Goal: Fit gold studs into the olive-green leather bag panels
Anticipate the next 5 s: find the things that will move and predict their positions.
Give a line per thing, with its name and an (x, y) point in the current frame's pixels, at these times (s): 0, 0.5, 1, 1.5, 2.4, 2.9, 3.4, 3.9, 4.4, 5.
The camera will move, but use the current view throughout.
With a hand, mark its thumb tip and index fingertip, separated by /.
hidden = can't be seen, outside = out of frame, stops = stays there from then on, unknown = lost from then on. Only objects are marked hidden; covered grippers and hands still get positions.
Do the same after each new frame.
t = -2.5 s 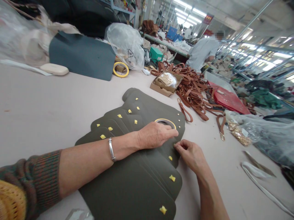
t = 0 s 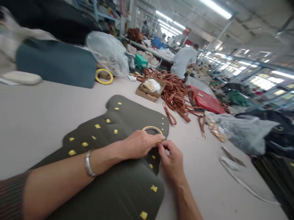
yellow tape roll: (153, 132) (147, 132) (145, 129) (143, 131) (144, 128) (148, 129) (148, 129) (147, 130) (143, 128) (142, 129)
left hand: (155, 145)/(162, 139) (154, 141)/(154, 142) (151, 140)/(153, 141) (150, 143)/(149, 145) (151, 142)/(153, 142) (156, 142)/(164, 132) (157, 143)/(161, 135) (156, 143)/(155, 142) (150, 139)/(151, 140) (149, 140)/(149, 142)
right hand: (159, 145)/(156, 146) (160, 144)/(159, 145) (160, 144)/(161, 146) (156, 145)/(157, 149) (156, 144)/(155, 147) (162, 142)/(161, 138) (159, 145)/(157, 140) (160, 145)/(158, 145) (164, 138)/(165, 139) (159, 138)/(164, 136)

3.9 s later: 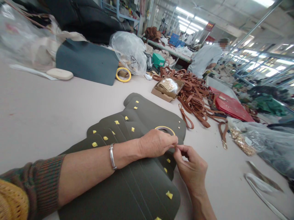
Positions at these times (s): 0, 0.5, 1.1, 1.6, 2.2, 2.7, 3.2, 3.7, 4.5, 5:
yellow tape roll: (165, 131) (161, 129) (159, 129) (159, 130) (164, 129) (164, 130) (164, 128) (160, 130) stops
left hand: (174, 146)/(172, 145) (168, 141)/(168, 143) (166, 142)/(165, 145) (165, 142)/(165, 144) (171, 142)/(175, 139) (174, 146)/(177, 140) (174, 141)/(171, 141) (166, 143)/(165, 145) (165, 143)/(166, 144) (168, 142)/(168, 141)
right hand: (178, 149)/(176, 149) (182, 142)/(182, 144) (176, 141)/(181, 140) (176, 141)/(175, 143) (174, 148)/(173, 146) (176, 146)/(173, 145) (176, 141)/(175, 143) (174, 146)/(174, 148) (173, 147)/(173, 150) (171, 145)/(171, 149)

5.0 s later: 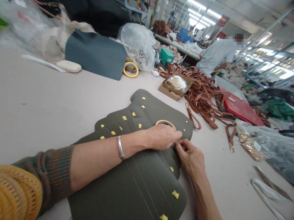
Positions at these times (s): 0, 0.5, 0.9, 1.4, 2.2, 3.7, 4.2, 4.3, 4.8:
yellow tape roll: (166, 126) (173, 129) (171, 128) (170, 127) (167, 127) (169, 127) (168, 126) (168, 126) (166, 128)
left hand: (175, 141)/(174, 140) (181, 142)/(183, 141) (181, 144)/(190, 135) (179, 140)/(177, 140) (173, 141)/(172, 143) (179, 142)/(187, 134) (176, 140)/(175, 140) (177, 139)/(176, 140) (172, 141)/(172, 143)
right hand: (177, 144)/(177, 148) (176, 146)/(178, 151) (183, 145)/(181, 142) (182, 142)/(181, 142) (183, 139)/(183, 141) (183, 143)/(181, 138) (181, 143)/(179, 143) (181, 140)/(180, 142) (185, 138)/(184, 140)

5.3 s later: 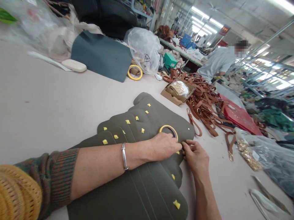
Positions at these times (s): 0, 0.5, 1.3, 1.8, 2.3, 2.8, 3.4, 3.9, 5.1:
left hand: (174, 148)/(174, 150) (173, 144)/(173, 146) (175, 143)/(177, 143) (182, 147)/(188, 138) (181, 143)/(178, 143) (174, 143)/(175, 145) (173, 144)/(173, 146) (173, 144)/(174, 145) (179, 144)/(179, 142)
right hand: (183, 142)/(186, 142) (184, 143)/(183, 144) (179, 155)/(180, 162) (184, 147)/(181, 145) (184, 144)/(182, 145) (190, 145)/(189, 146) (186, 144)/(189, 144) (185, 144)/(184, 145) (184, 147)/(182, 146)

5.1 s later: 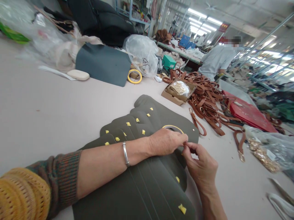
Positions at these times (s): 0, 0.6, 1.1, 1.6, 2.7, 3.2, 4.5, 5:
left hand: (181, 144)/(182, 142) (176, 144)/(177, 146) (175, 145)/(176, 148) (174, 145)/(175, 148) (172, 142)/(176, 146) (172, 143)/(176, 147) (180, 147)/(181, 147) (183, 148)/(191, 139)
right hand: (186, 147)/(184, 146) (195, 145)/(195, 146) (189, 143)/(189, 144) (190, 144)/(189, 147) (187, 150)/(184, 149) (185, 158)/(183, 158) (191, 160)/(183, 150) (189, 152)/(186, 145)

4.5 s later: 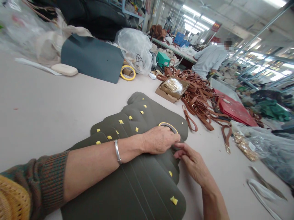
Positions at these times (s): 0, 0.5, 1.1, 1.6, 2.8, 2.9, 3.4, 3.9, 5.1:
yellow tape roll: (168, 129) (169, 129) (165, 130) (164, 129) (161, 128) (163, 127) (160, 127) (167, 128) (166, 127)
left hand: (173, 143)/(174, 143) (176, 144)/(183, 135) (173, 142)/(174, 141) (170, 141)/(171, 142) (169, 141)/(172, 141) (171, 141)/(172, 142) (171, 140)/(170, 141) (173, 139)/(178, 139) (173, 137)/(174, 138)
right hand: (183, 155)/(176, 146) (181, 147)/(179, 141) (179, 144)/(178, 143) (184, 145)/(184, 145) (179, 146)/(179, 147) (179, 146)/(178, 147) (176, 148)/(176, 153) (185, 145)/(183, 143) (185, 138)/(186, 140)

